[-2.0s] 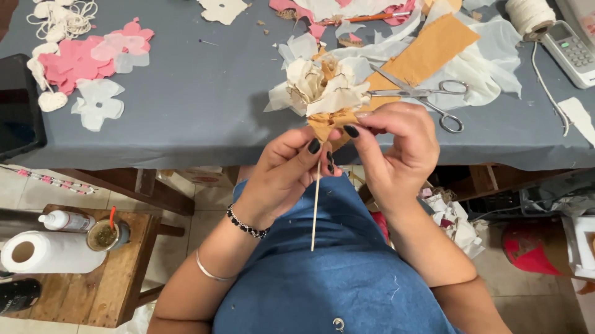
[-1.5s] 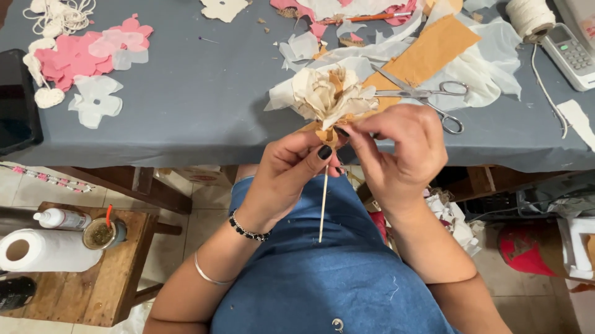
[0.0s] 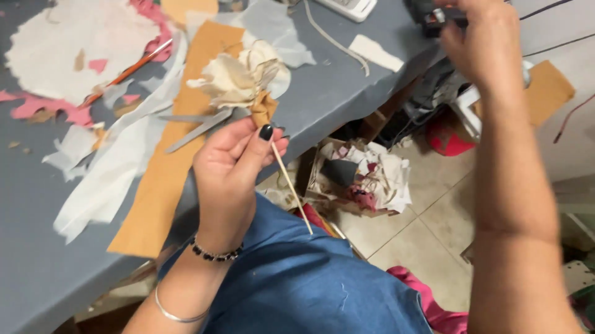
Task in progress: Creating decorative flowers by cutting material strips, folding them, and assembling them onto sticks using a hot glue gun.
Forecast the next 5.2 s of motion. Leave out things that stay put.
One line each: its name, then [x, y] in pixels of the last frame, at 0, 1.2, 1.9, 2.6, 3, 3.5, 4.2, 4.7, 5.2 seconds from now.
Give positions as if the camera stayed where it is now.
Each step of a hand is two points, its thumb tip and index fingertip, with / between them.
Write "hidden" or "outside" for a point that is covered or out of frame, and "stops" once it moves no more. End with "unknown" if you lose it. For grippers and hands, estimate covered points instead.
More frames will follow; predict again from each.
cream fabric flower on a wooden stick: [251, 95] outside outside [302, 26] [123, 148] [76, 204] [100, 201] [118, 202] [125, 203]
black hot glue gun: [437, 17] [500, 42] [500, 41] outside [386, 21] stops
left hand: [268, 135]/[265, 121] [444, 30]/[440, 22] [437, 37]/[433, 28] [311, 79]/[314, 62] [147, 190]/[159, 175] [102, 237]/[109, 211] [130, 229]/[124, 216] [139, 231]/[131, 226] [137, 234]/[115, 225]
right hand: [442, 27]/[433, 2] [494, 58]/[496, 45] [492, 57]/[497, 47] [417, 8]/outside [249, 125]/[255, 118] [137, 216]/[116, 202] [151, 271]/[123, 255] [145, 291]/[125, 221] [163, 284]/[157, 234]

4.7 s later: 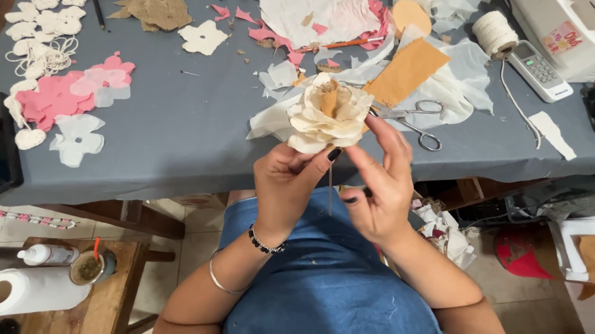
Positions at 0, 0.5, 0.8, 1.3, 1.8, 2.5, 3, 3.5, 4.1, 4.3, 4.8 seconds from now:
cream fabric flower on a wooden stick: [330, 125] [342, 128] [350, 127] [343, 142] [352, 134] [352, 140] [346, 135] [325, 129] [284, 127] stops
left hand: [330, 155]/[322, 148] [333, 155]/[320, 140] [333, 156]/[323, 140] [322, 163]/[313, 142] [326, 172]/[316, 153] [320, 172]/[318, 168] [317, 171]/[305, 175] [311, 167]/[301, 153] [289, 161]/[273, 144] [291, 159]/[271, 141] [293, 156]/[270, 134]
right hand: [344, 196]/[346, 140] [346, 201]/[362, 163] [377, 156]/[364, 157] [337, 161]/[346, 142] [336, 159]/[342, 127] [337, 163]/[343, 131] [331, 165]/[330, 153] [343, 162]/[339, 147] [291, 202]/[289, 199] [288, 204]/[289, 201] [288, 206]/[290, 204]

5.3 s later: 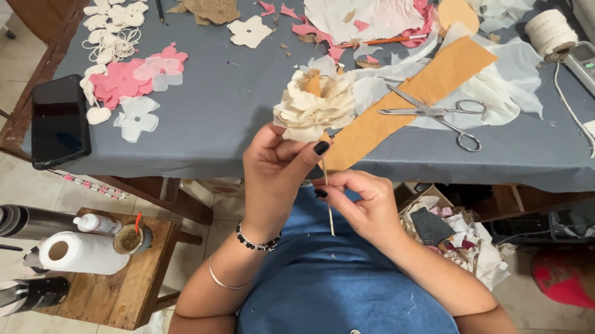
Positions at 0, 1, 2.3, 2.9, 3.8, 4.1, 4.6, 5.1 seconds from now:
cream fabric flower on a wooden stick: [316, 119] [265, 88] [306, 115] [323, 123] [319, 133] [310, 126] [331, 128] [318, 135]
left hand: [323, 144]/[304, 122] [289, 157]/[289, 137] [317, 175]/[312, 158] [321, 178]/[316, 166] [311, 177]/[307, 167] [307, 174]/[301, 165] [321, 180]/[316, 170] [320, 185]/[314, 174]
right hand: [318, 189]/[318, 184] [299, 182]/[299, 169] [325, 146]/[326, 139] [325, 144]/[333, 133] [340, 164]/[334, 159] [363, 152]/[356, 144] [326, 154]/[332, 152] [323, 163]/[323, 161]

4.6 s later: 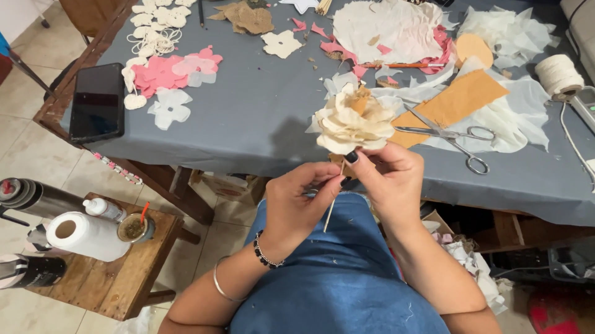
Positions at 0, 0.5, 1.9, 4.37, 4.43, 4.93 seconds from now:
cream fabric flower on a wooden stick: [353, 132] [341, 137] [281, 110] [293, 150] stops
left hand: [340, 177]/[336, 168] [339, 181]/[334, 171] [290, 163]/[272, 136] unknown
right hand: [346, 155]/[352, 153] [342, 163]/[342, 162] [359, 163]/[355, 165] [578, 241]/outside [555, 244]/[561, 244] [448, 282]/[450, 276]

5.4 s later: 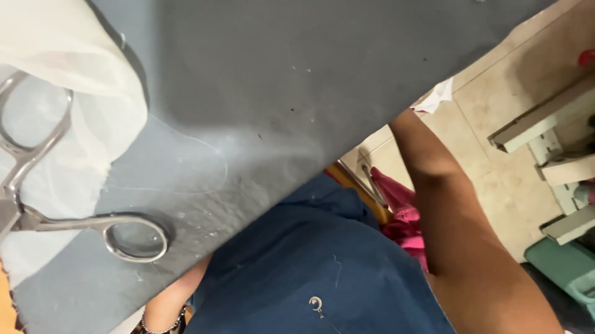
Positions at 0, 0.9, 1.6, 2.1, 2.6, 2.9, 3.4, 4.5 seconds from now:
piece of jute twine: hidden [407, 195] [498, 142] [482, 292] outside outside hidden outside
left hand: [230, 232]/[230, 218] [372, 227]/[385, 202] [370, 147]/[378, 142] [393, 262]/[403, 198] outside outside outside outside
right hand: [354, 67]/[356, 62] [424, 205]/[438, 197] unknown

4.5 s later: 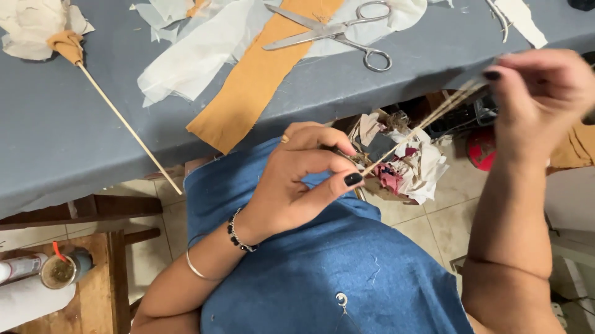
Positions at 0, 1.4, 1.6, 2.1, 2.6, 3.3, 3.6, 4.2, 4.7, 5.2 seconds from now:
piece of jute twine: [420, 126] [356, 125] [364, 130] [390, 114] [430, 96] [379, 112] [330, 96] [345, 141] [318, 130] hidden
left hand: [356, 174]/[355, 184] [327, 133]/[334, 138] [335, 147]/[334, 159] [316, 167]/[313, 174] [320, 186]/[318, 166] [338, 122]/[346, 128] [286, 93]/[294, 107] [345, 152]/[349, 149] [301, 120]/[304, 131] [283, 111]/[303, 108]
right hand: [490, 60]/[511, 59] [381, 116]/[382, 114] [397, 106]/[396, 105] [476, 62]/[471, 64] [489, 49]/[484, 61] [418, 99]/[415, 95] [381, 118]/[378, 116] [346, 145]/[351, 142] [325, 114]/[327, 118] [301, 137]/[311, 146]

